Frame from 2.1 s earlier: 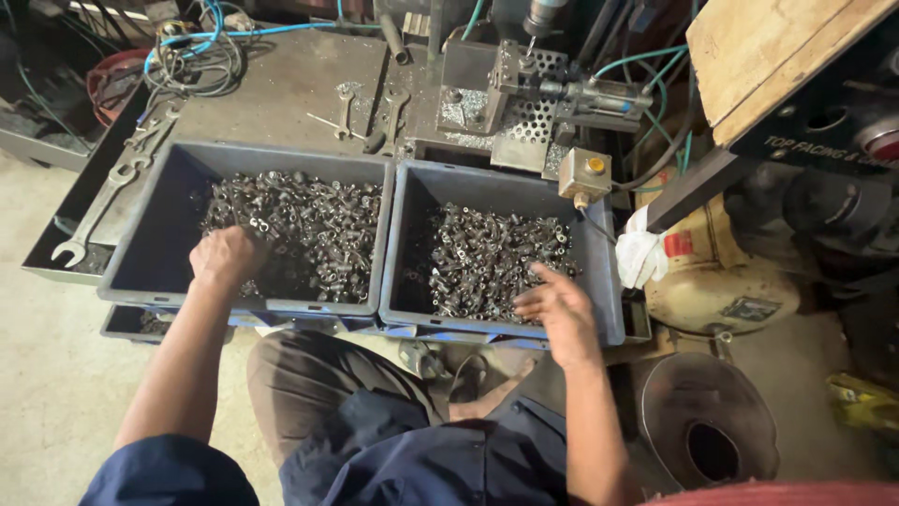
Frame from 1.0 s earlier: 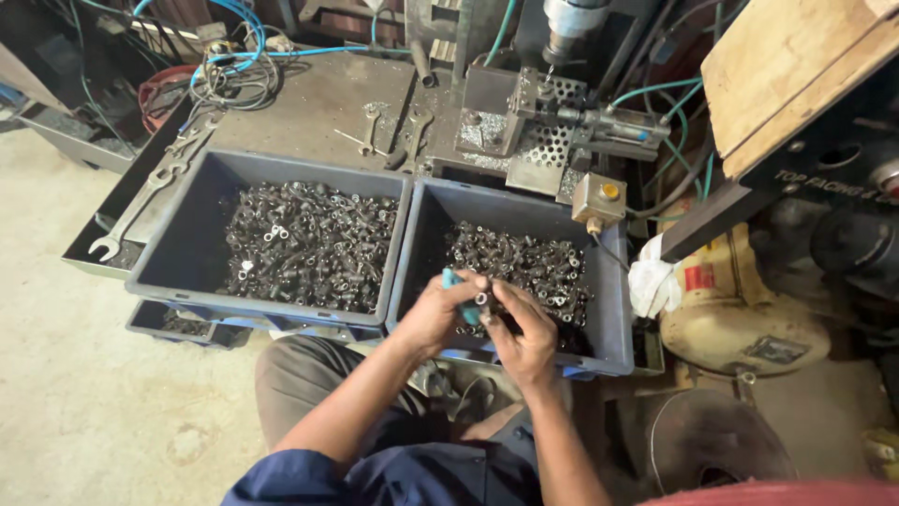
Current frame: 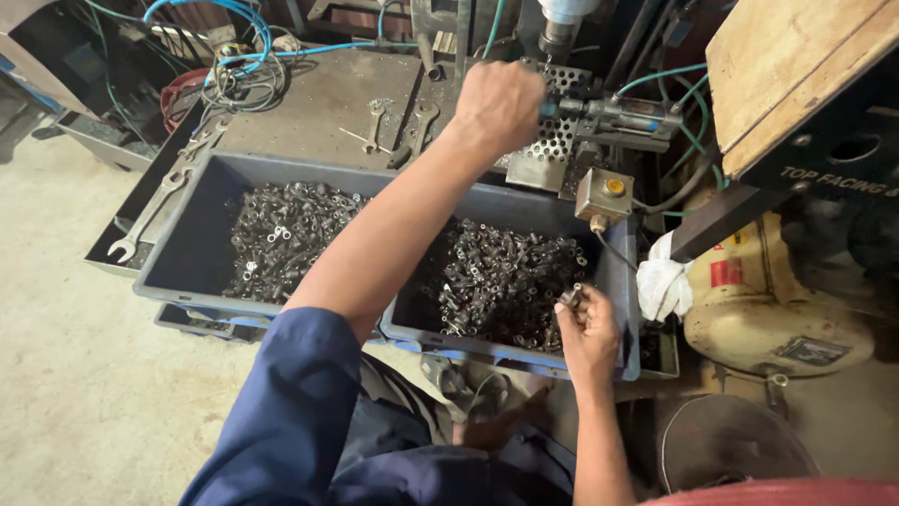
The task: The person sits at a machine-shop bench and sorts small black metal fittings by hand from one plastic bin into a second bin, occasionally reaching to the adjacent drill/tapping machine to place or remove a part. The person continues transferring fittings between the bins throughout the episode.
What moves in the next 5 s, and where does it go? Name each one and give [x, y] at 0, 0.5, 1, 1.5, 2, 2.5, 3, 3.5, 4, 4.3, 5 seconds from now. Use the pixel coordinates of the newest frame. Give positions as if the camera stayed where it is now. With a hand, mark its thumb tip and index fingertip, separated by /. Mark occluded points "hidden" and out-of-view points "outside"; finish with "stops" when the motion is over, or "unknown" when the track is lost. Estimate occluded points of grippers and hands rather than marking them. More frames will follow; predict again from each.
thin metal file with blue handle: [534, 104] [478, 190] [456, 238] [462, 237] [462, 237] [463, 236] [459, 235] [459, 235] [382, 206] [330, 182] [303, 176]
small black metal fitting: [572, 297] [581, 304] [565, 219] [550, 138] [550, 116] [541, 105] stops
left hand: [521, 104]/[517, 109] [464, 201]/[463, 190] [449, 245]/[456, 226] [454, 247]/[463, 225] [455, 247]/[463, 226] [454, 246]/[462, 226] [450, 247]/[461, 222] [451, 243]/[465, 223] [371, 220]/[374, 203] [324, 221]/[328, 215] [313, 214]/[314, 209]
right hand: [562, 306]/[579, 288] [597, 294]/[604, 280] [393, 350]/[387, 341] [581, 135]/[579, 134] [574, 110]/[578, 107] [620, 183]/[633, 164] [436, 322]/[439, 284] [559, 209]/[575, 194] [512, 313]/[518, 296] stops

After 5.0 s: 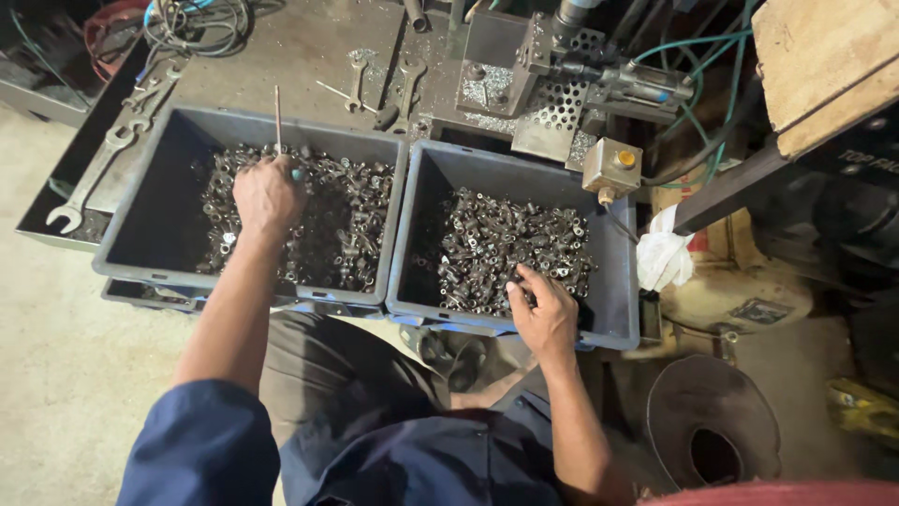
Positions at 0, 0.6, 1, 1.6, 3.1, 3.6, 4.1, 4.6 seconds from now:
thin metal file with blue handle: [279, 134] [509, 238] [506, 240] [489, 225] [437, 185] [452, 210] stops
small black metal fitting: [556, 66] [556, 66] [556, 66] [556, 66] [526, 140] hidden hidden hidden
small black metal fitting: hidden [509, 279] [501, 281] [607, 263] [596, 221] [562, 79] [561, 65] [561, 65]
left hand: [293, 177]/[293, 171] [491, 283]/[498, 269] [485, 287]/[495, 269] [483, 250]/[484, 225] [436, 194]/[442, 173] [439, 219]/[450, 191] [442, 214]/[453, 187] [439, 214]/[456, 184]
right hand: [512, 285]/[521, 265] [507, 288]/[511, 264] [503, 292]/[508, 273] [609, 264]/[621, 250] [610, 229]/[607, 215] [579, 73]/[581, 72] [581, 146]/[599, 120] [536, 209]/[552, 157]

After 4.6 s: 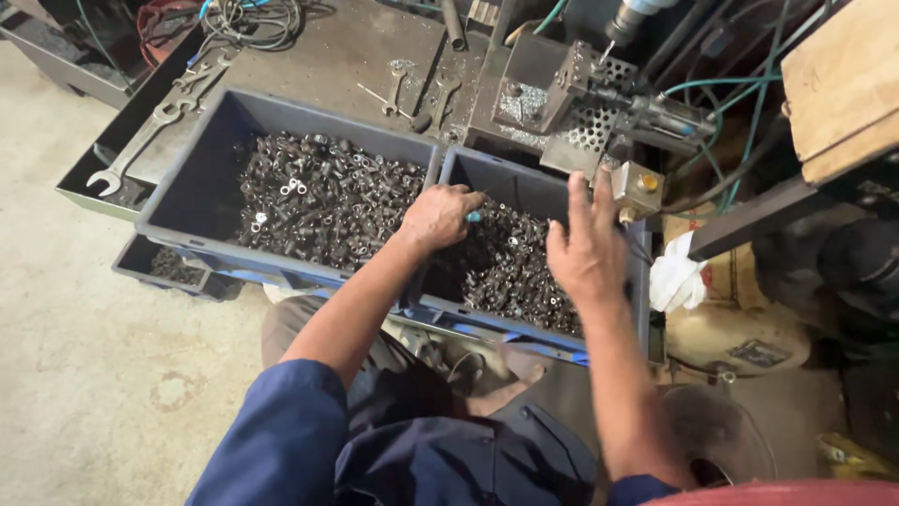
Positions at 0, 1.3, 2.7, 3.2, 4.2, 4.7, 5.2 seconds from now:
thin metal file with blue handle: [478, 215] [301, 155] [520, 240] [486, 227] [579, 97] [521, 113] [479, 212]
small black metal fitting: hidden hidden [528, 273] [654, 288] [645, 287] [635, 284] [587, 134]
left hand: [462, 222]/[482, 195] [308, 199]/[308, 198] [492, 304]/[511, 273] [461, 273]/[480, 228] [557, 97]/[553, 94] [529, 126]/[520, 125] [470, 218]/[480, 198]
right hand: [560, 224]/[583, 175] [533, 298]/[540, 284] [542, 276]/[532, 262] [637, 293]/[655, 284] [634, 298]/[643, 292] [636, 295]/[642, 288] [602, 133]/[606, 130]

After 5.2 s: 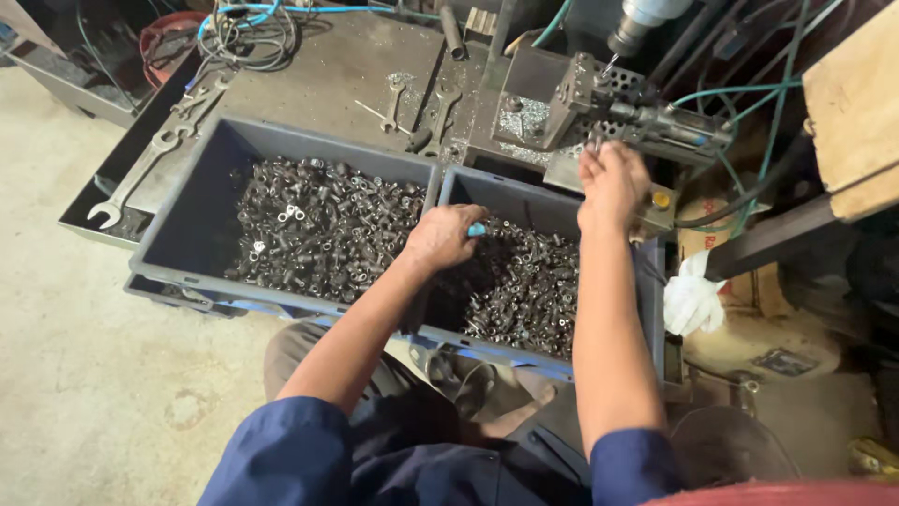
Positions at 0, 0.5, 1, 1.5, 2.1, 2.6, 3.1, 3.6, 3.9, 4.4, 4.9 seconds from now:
thin metal file with blue handle: [483, 229] [485, 233] [486, 229] [473, 205] [337, 157] [322, 154] [355, 152] [539, 263] [507, 241] [486, 242] [482, 247]
small black metal fitting: [593, 146] [594, 119] [601, 107] stops
small black metal fitting: hidden hidden hidden hidden hidden hidden hidden [530, 302] [555, 299] [517, 268] [579, 268]
left hand: [474, 236]/[484, 215] [475, 241]/[489, 218] [476, 236]/[489, 212] [481, 212]/[482, 193] [333, 200]/[339, 191] [323, 190]/[327, 189] [380, 199]/[372, 189] [509, 322]/[531, 286] [482, 303]/[503, 268] [466, 292]/[484, 262] [463, 283]/[474, 245]
right hand: [609, 143]/[614, 139] [608, 113]/[608, 108] [645, 209]/[661, 189] [566, 291]/[593, 255] [563, 314]/[579, 291] [565, 312]/[578, 291] [540, 302]/[545, 280] [539, 294]/[537, 280] [548, 298]/[554, 281] [524, 271]/[539, 235] [586, 271]/[591, 250]

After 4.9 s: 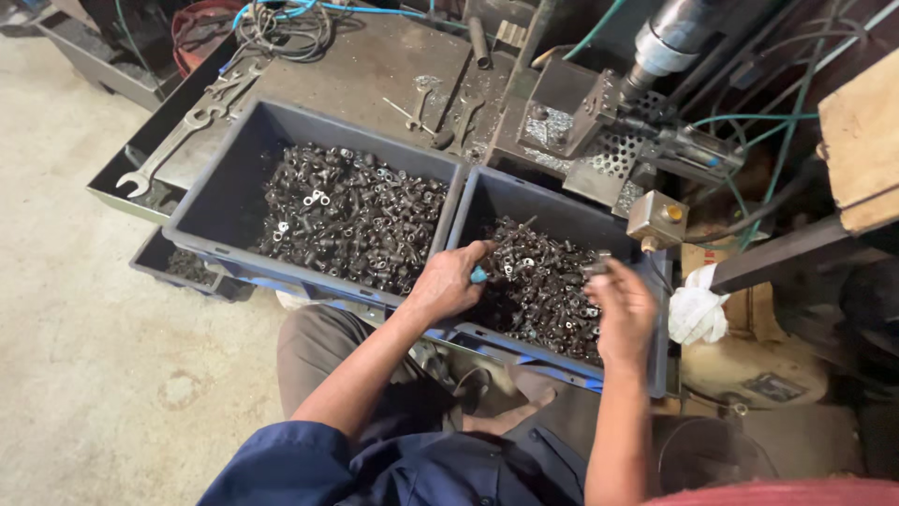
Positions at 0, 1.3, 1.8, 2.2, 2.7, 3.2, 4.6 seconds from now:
thin metal file with blue handle: [499, 246] [512, 175] [495, 234] [498, 237] [499, 234] [495, 230] [348, 167]
small black metal fitting: [597, 268] [663, 305] [626, 151] [622, 126] [628, 119] stops
left hand: [478, 279]/[491, 243] [514, 186]/[517, 175] [485, 238]/[496, 217] [486, 242]/[498, 219] [487, 241]/[500, 217] [483, 233]/[499, 215] [343, 206]/[340, 212]
right hand: [597, 276]/[603, 256] [651, 315]/[657, 308] [630, 148]/[630, 149] [629, 121]/[631, 121] [660, 219]/[679, 201] [626, 211]/[655, 185] [532, 305]/[550, 278]

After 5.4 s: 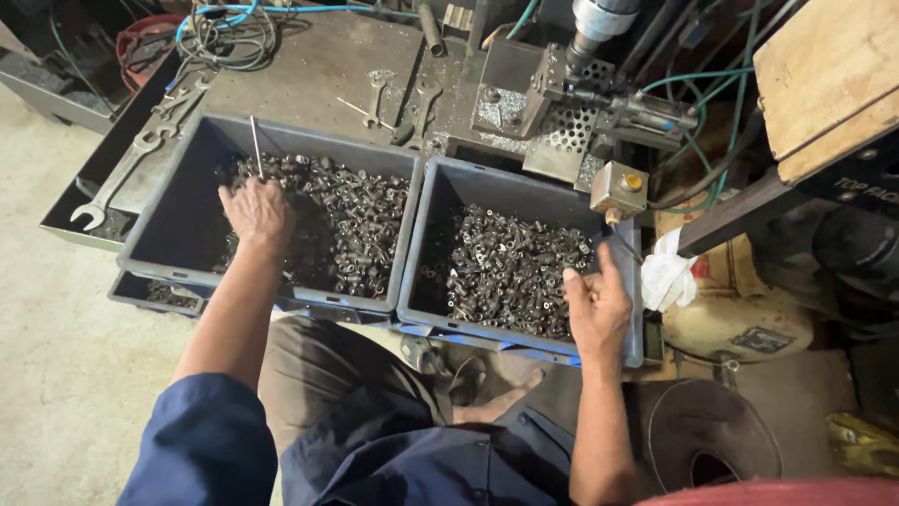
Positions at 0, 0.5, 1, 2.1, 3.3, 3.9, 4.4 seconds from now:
thin metal file with blue handle: [258, 160] [262, 158] [250, 152] [490, 183] [464, 223] stops
small black metal fitting: hidden hidden hidden [629, 291] [571, 145] [572, 105] [588, 95]
left hand: [277, 198]/[275, 198] [276, 189]/[279, 189] [282, 182]/[281, 170] [491, 188]/[497, 176] [458, 231]/[461, 214] [462, 232]/[468, 214] [462, 227]/[468, 206]
right hand: [570, 277]/[599, 249] [536, 293]/[544, 276] [537, 291]/[546, 274] [619, 296]/[635, 286] [583, 150]/[587, 146] [579, 96]/[583, 91] [611, 190]/[632, 168]

